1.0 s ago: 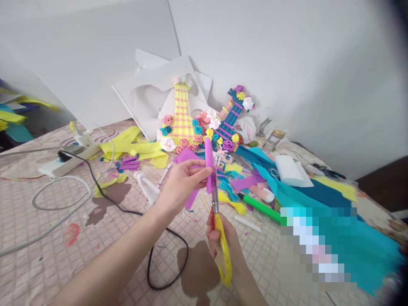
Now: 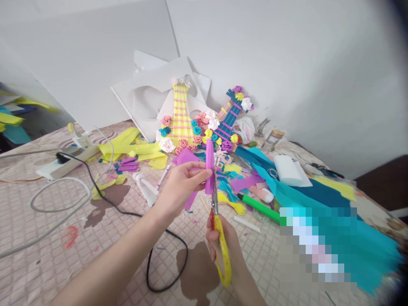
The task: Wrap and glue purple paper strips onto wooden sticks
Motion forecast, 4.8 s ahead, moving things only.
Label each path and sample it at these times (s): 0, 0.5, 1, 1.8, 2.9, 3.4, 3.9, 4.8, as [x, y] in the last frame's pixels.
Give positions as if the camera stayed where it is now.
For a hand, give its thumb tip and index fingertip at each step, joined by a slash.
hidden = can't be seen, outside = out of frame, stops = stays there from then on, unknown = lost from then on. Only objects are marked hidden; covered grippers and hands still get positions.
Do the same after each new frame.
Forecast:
folded purple paper strip: [210, 167] [210, 167] [212, 167] [213, 170] [214, 171] [214, 172] [215, 173] [217, 175]
left hand: [215, 171]/[209, 170] [215, 171]/[210, 170] [216, 172]/[211, 171] [217, 174]/[212, 172] [221, 176]/[214, 174] [219, 178]/[213, 173] [220, 180]/[214, 175] [224, 181]/[216, 177]

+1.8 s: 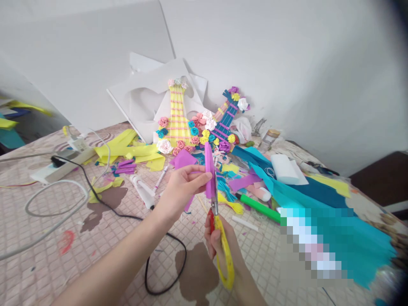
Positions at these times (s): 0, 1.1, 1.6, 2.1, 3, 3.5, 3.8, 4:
folded purple paper strip: [210, 171] [211, 172] [210, 172] [212, 173] [213, 175] stops
left hand: [214, 174]/[209, 173] [217, 177]/[211, 174] [216, 178]/[209, 174] [217, 180]/[211, 175] [221, 181]/[213, 177] stops
right hand: [217, 229]/[206, 229] [211, 227]/[206, 230] [205, 224]/[207, 229] [206, 223]/[208, 229] [208, 222]/[209, 230] [213, 226]/[207, 230] [213, 226]/[208, 230] [209, 223]/[210, 230]

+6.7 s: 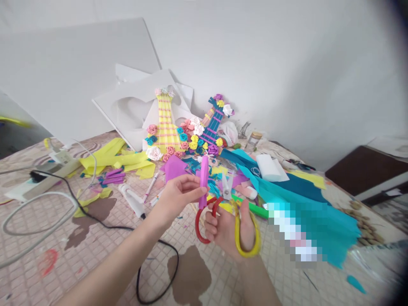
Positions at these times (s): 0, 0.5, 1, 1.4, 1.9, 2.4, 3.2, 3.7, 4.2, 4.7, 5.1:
scissors with red and yellow handles: [228, 209] [249, 238] [260, 262] [265, 271] [252, 266] [252, 266] [266, 271] [244, 238] [248, 237] stops
folded purple paper strip: [204, 182] [204, 184] [207, 190] [209, 193] [207, 202] [205, 218] [186, 204] [185, 203] [193, 209] [195, 226] [146, 275]
left hand: [209, 190]/[202, 183] [203, 186]/[212, 185] [212, 191]/[214, 202] [213, 195]/[219, 200] [209, 211]/[210, 218] [207, 234]/[212, 234] [187, 211]/[193, 210] [185, 206]/[192, 208] [193, 217]/[196, 218] [191, 233]/[194, 237] [151, 276]/[156, 275]
right hand: [244, 198]/[214, 211] [235, 235]/[236, 228] [264, 269]/[263, 253] [266, 260]/[263, 249] [206, 201]/[207, 207] [220, 190]/[218, 193] [279, 286]/[267, 257] [257, 249]/[251, 232] [196, 207]/[196, 201] [197, 201]/[201, 218] [144, 211]/[142, 201]

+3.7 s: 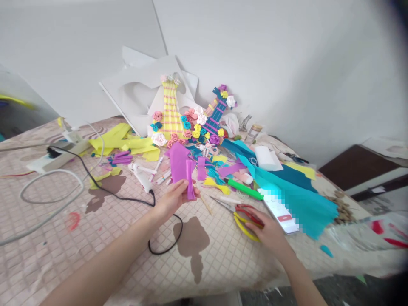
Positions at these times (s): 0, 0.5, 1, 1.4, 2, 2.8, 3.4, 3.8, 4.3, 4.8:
folded purple paper strip: [190, 180] [197, 185] [198, 198] [162, 222] [155, 203] [183, 182] [174, 180] [176, 184] stops
white hot glue gun: [142, 176] [142, 176] [142, 176] [141, 177] [183, 158] [218, 164] [219, 185] [215, 187] stops
left hand: [190, 182]/[195, 185] [197, 190]/[199, 193] [195, 201]/[198, 205] [167, 222]/[170, 224] [161, 208]/[162, 204] [184, 185]/[185, 184] [174, 181]/[177, 179] [177, 187]/[178, 186] [178, 188]/[179, 186] [177, 185]/[178, 183]
right hand: [249, 222]/[245, 210] [200, 182]/[199, 179] [200, 179]/[203, 194] [153, 186]/[151, 178] [174, 165]/[177, 168] [210, 174]/[210, 179] [209, 194]/[207, 192] [207, 195]/[206, 191] stops

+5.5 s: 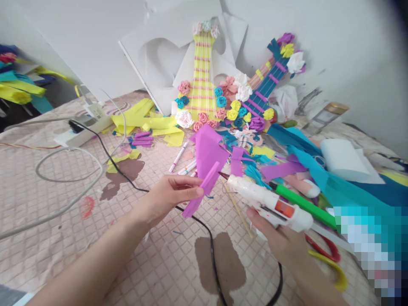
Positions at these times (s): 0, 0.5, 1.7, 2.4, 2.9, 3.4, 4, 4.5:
folded purple paper strip: [202, 189] [201, 188] [200, 186] [200, 186] [200, 184] [199, 183] [197, 181] [197, 180]
white hot glue gun: [266, 203] [263, 203] [259, 209] [256, 210] [253, 211] [251, 213] [249, 217] [247, 220]
left hand: [207, 192]/[208, 188] [205, 190]/[207, 186] [205, 188]/[200, 184] [204, 187]/[198, 184] [203, 185]/[198, 183] [202, 184]/[197, 182] [200, 181]/[196, 180] [200, 180]/[195, 179]
right hand: [249, 210]/[250, 208] [247, 211]/[249, 210] [245, 216]/[254, 230] [243, 220]/[251, 229] [242, 221]/[250, 233] [241, 221]/[246, 229] [240, 223]/[246, 234] [237, 226]/[238, 230]

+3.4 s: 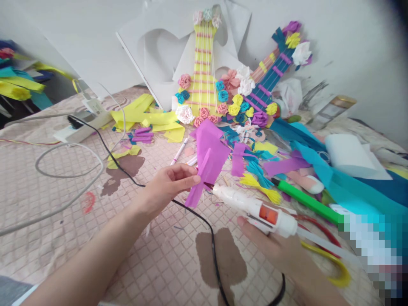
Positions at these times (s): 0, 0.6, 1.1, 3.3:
folded purple paper strip: [200, 178] [198, 176] [198, 176] [232, 227]
left hand: [203, 179]/[198, 178] [200, 176]/[196, 175] [200, 175]/[195, 175] [220, 265]/[211, 233]
right hand: [242, 216]/[248, 225] [241, 219]/[248, 230] [239, 221]/[239, 226] unknown

